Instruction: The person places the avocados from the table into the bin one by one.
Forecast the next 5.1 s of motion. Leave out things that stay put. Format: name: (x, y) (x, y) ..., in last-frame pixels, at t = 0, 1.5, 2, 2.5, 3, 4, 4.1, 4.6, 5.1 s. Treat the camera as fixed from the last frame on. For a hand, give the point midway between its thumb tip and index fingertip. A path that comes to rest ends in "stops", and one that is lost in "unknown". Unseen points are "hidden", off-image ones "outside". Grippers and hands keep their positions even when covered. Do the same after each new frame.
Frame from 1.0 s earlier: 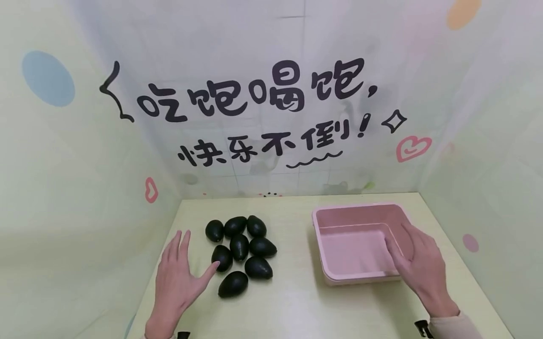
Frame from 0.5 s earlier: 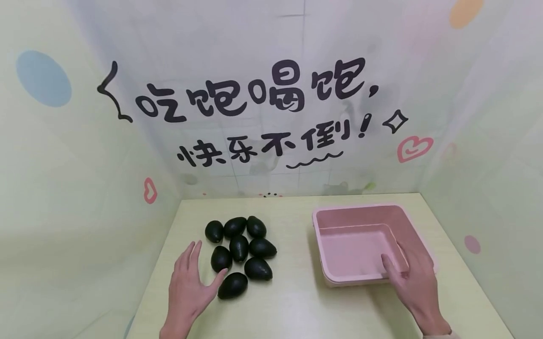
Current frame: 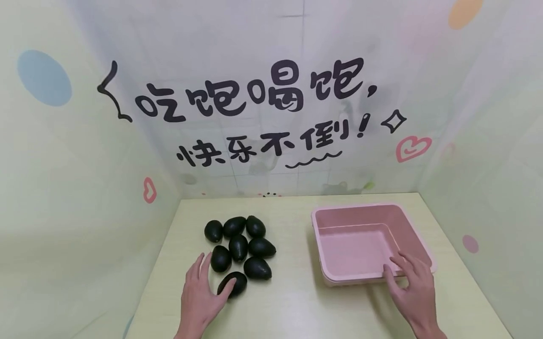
dark green avocado: (233, 283) (233, 283) (235, 285) (234, 285) (231, 283) (228, 273) (228, 273) (230, 267) (236, 263)
left hand: (215, 265) (226, 276) (228, 280) (229, 279) (225, 277) (225, 268) (225, 268) (226, 262) (232, 258)
right hand: (381, 263) (381, 269) (379, 269) (381, 269) (380, 269) (383, 267) (383, 268) (384, 276) (384, 275)

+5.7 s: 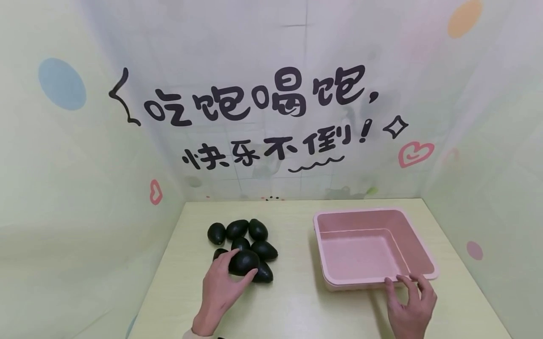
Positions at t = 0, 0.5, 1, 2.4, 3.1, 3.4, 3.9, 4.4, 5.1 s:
dark green avocado: (243, 263) (252, 259) (259, 254) (278, 248) (290, 242) (291, 240) (290, 234) (300, 229) (310, 222)
left hand: (241, 259) (248, 257) (258, 253) (277, 247) (287, 243) (288, 241) (290, 236) (297, 233) (309, 229)

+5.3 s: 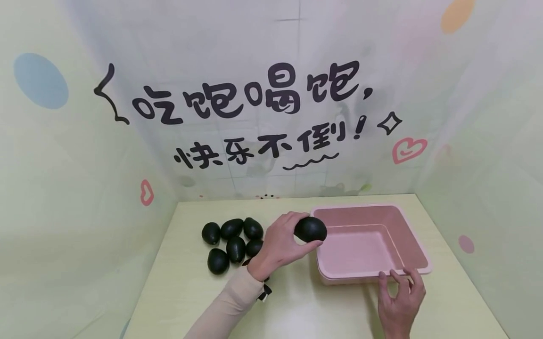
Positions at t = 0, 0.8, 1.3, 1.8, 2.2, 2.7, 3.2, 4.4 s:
dark green avocado: (311, 230) (321, 236) (327, 239) (333, 241) (334, 242) (366, 237) stops
left hand: (308, 228) (318, 236) (324, 240) (328, 241) (330, 243) (332, 241) (330, 240) (324, 241)

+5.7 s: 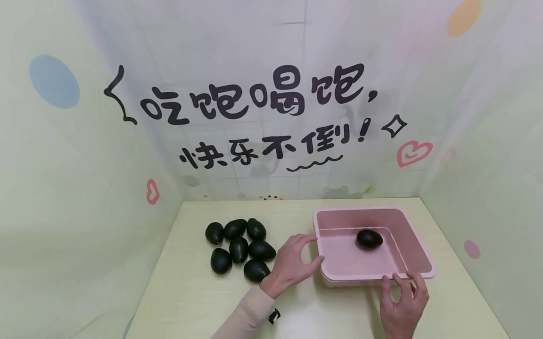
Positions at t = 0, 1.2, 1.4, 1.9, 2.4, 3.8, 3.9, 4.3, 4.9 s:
left hand: (312, 247) (290, 250) (288, 252) (277, 253) (266, 254) (254, 266) (254, 267) (254, 267) (253, 262)

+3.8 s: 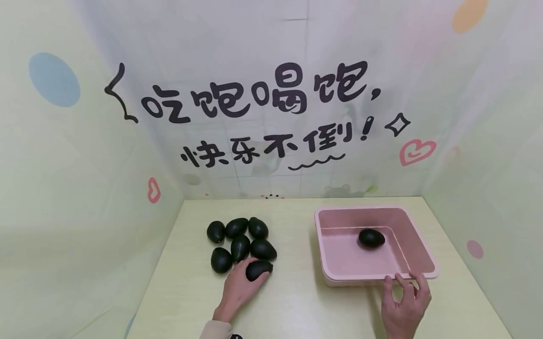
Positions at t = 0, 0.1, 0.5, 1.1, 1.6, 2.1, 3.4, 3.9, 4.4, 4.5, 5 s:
dark green avocado: (259, 270) (259, 271) (259, 272) (257, 266) (260, 261) (260, 258) (276, 250) (281, 248) (285, 248) (284, 248) (286, 242)
left hand: (255, 265) (255, 266) (255, 266) (255, 261) (257, 256) (259, 254) (272, 247) (276, 245) (279, 243) (280, 243) (281, 239)

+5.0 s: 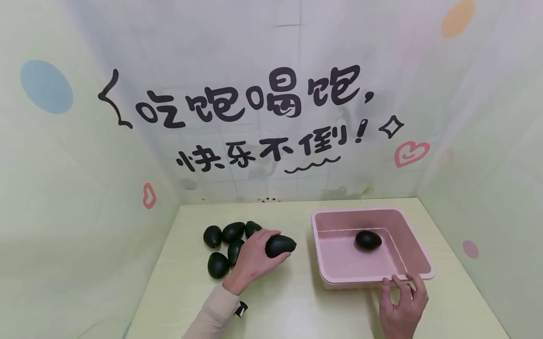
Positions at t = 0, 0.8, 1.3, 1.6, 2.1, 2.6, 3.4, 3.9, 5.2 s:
dark green avocado: (280, 246) (286, 242) (291, 240) (297, 239) (304, 239) (311, 241) (326, 251) (330, 254) (338, 251)
left hand: (278, 242) (284, 240) (288, 237) (294, 237) (301, 238) (309, 241) (321, 250) (327, 254) (337, 250)

